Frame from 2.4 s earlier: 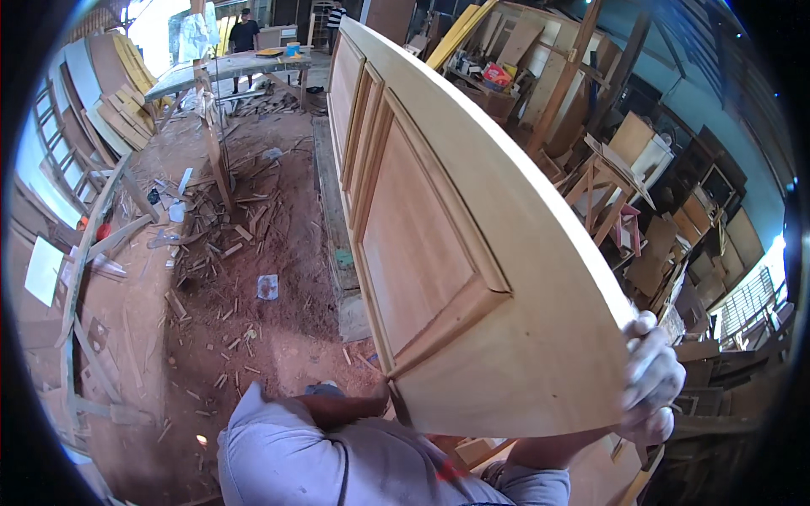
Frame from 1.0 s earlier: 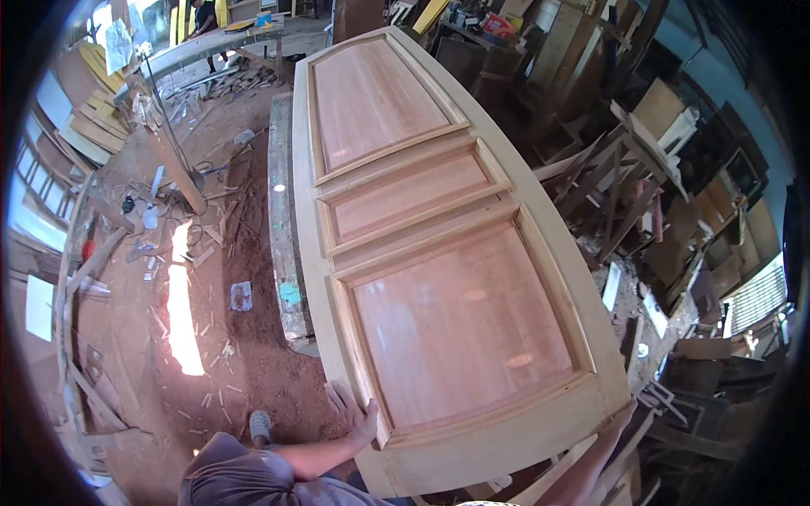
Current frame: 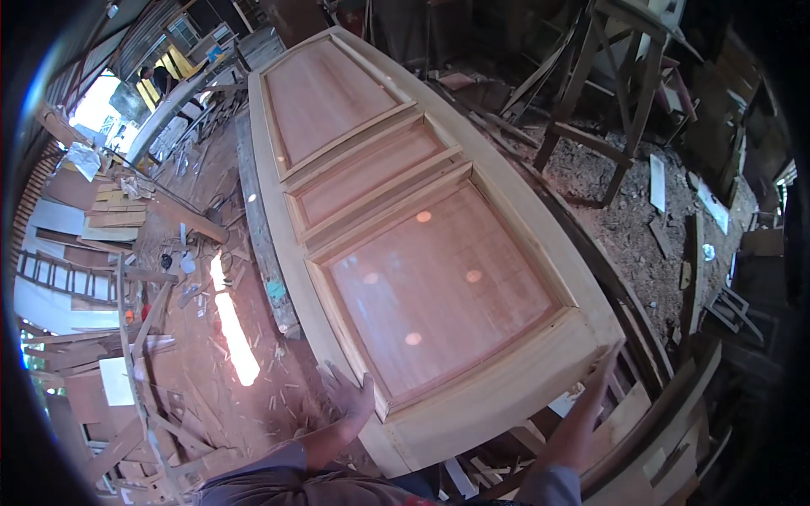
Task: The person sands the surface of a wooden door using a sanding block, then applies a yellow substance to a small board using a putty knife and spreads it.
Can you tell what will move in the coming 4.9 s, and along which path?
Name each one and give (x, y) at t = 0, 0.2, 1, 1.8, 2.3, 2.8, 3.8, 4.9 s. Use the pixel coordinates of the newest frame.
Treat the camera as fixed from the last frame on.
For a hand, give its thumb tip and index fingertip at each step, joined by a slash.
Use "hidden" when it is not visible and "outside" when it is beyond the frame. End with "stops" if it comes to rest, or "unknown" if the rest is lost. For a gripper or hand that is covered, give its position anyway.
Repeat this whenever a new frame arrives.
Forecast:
wooden panel door: (377, 190) (375, 184) (368, 191) (355, 191) (347, 190) (339, 186) (434, 165) (434, 165)
left hand: (369, 377)/(325, 363) (373, 378)/(327, 362) (325, 386)/(326, 381) (393, 440)/(400, 430) (357, 434)/(364, 424) (340, 430)/(343, 417) (216, 330)/(214, 331) (215, 138)/(219, 138)
right hand: (620, 339)/(607, 345) (578, 382)/(569, 374) (466, 438)/(469, 436) (493, 417)/(485, 426) (445, 427)/(446, 428) (440, 429)/(466, 436) (252, 234)/(272, 222) (262, 120)/(279, 117)

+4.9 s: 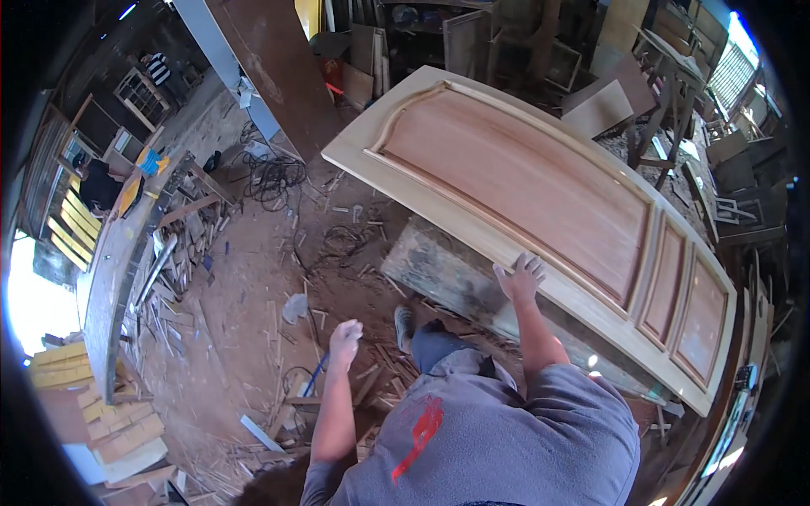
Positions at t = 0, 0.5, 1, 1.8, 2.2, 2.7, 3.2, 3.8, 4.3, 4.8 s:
wooden panel door: (570, 215) (570, 215) (537, 191) (563, 202) (556, 235) (526, 250) stops
left hand: (360, 326)/(358, 322) (337, 210)/(337, 209) (358, 134)/(351, 134) (356, 149)/(370, 149) (341, 197)/(353, 187) (346, 202)/(346, 201) (375, 180)/(379, 175) (377, 179)/(377, 177) (380, 174)/(381, 173) (363, 172)/(371, 176)
right hand: (496, 267)/(528, 253) (394, 209)/(425, 194) (394, 195)/(430, 192) (336, 229)/(355, 238) (308, 292)/(315, 305) (296, 330)/(303, 341) (315, 297)/(321, 309) (304, 303)/(309, 316) stops

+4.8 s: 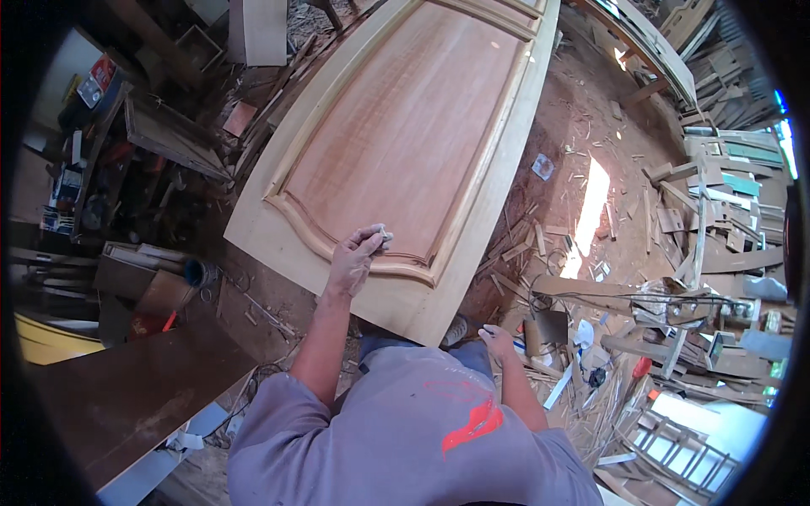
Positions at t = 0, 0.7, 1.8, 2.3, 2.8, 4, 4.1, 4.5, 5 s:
left hand: (376, 236)/(379, 227) (392, 272)/(377, 263) (347, 259)/(326, 251) (482, 220)/(460, 199) (535, 149)/(520, 125) (572, 51)/(557, 37) (574, 50)/(559, 36) (577, 16)/(567, 3) (560, 14)/(547, 3)
right hand: (479, 332)/(485, 327) (527, 370)/(529, 369) (543, 289)/(544, 283) (569, 245)/(568, 245) (591, 241)/(588, 244) (617, 127)/(615, 130) (619, 129)/(617, 130) (620, 90)/(621, 93) (597, 1)/(597, 0)

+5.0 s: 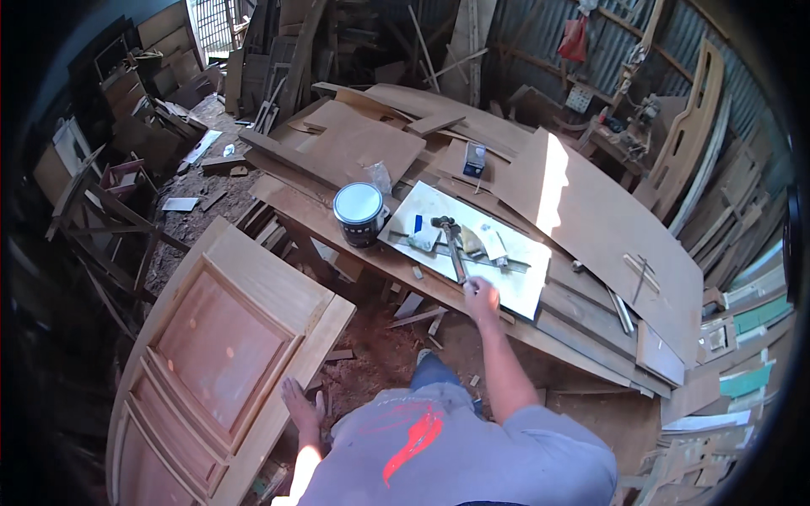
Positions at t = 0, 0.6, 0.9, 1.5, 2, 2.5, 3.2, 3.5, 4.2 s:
slotted metal scraper blade: (486, 252) (477, 226) (454, 205) (289, 379) outside outside hidden hidden hidden
left hand: (321, 395)/(290, 379) (326, 379)/(295, 375) (379, 301)/(365, 294) (292, 398)/(289, 386) outside outside unknown
right hand: (468, 286)/(470, 279) (482, 232)/(483, 229) (467, 189)/(465, 191) (272, 309)/(277, 321) outside outside unknown

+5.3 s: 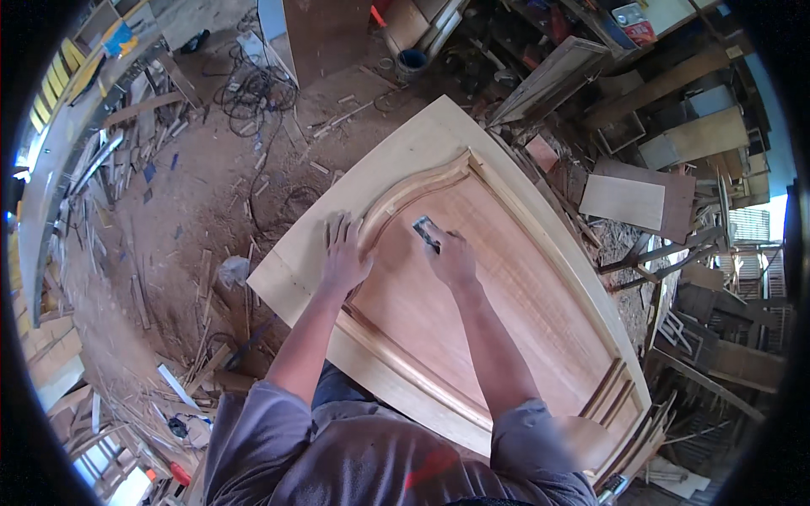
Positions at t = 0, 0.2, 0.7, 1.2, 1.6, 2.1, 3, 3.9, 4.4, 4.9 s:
slotted metal scraper blade: (429, 234) (413, 219) (406, 217) (407, 221) (405, 217) (404, 219) (407, 217) (403, 215) (428, 215) (410, 248)
right hand: (428, 246)/(429, 225) (413, 227)/(415, 215) (409, 223)/(413, 221) (408, 231)/(409, 218) (403, 227)/(405, 212) (402, 228)/(404, 214) (404, 226)/(407, 212) (402, 224)/(406, 210) (411, 215)/(420, 207) (409, 273)/(423, 261)

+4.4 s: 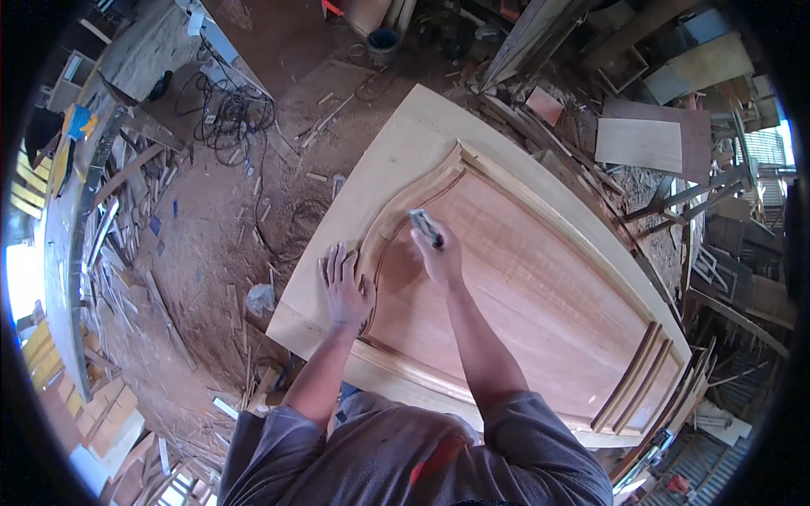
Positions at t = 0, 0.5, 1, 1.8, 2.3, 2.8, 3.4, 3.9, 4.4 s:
slotted metal scraper blade: (427, 229) (415, 268) (468, 332) (510, 379) (466, 369) stops
left hand: (364, 279)/(354, 252) (462, 316)/(440, 276) (515, 386)/(509, 343) (333, 338)/(325, 323) (336, 333)/(332, 317) (351, 325)/(338, 303) (339, 324)/(334, 304) (334, 330)/(334, 317) (329, 329)/(333, 316)
right hand: (408, 235)/(417, 220) (419, 295)/(432, 278) (465, 352)/(475, 335) (500, 381)/(516, 367) (455, 372)/(471, 356) (455, 375)/(474, 362) stops

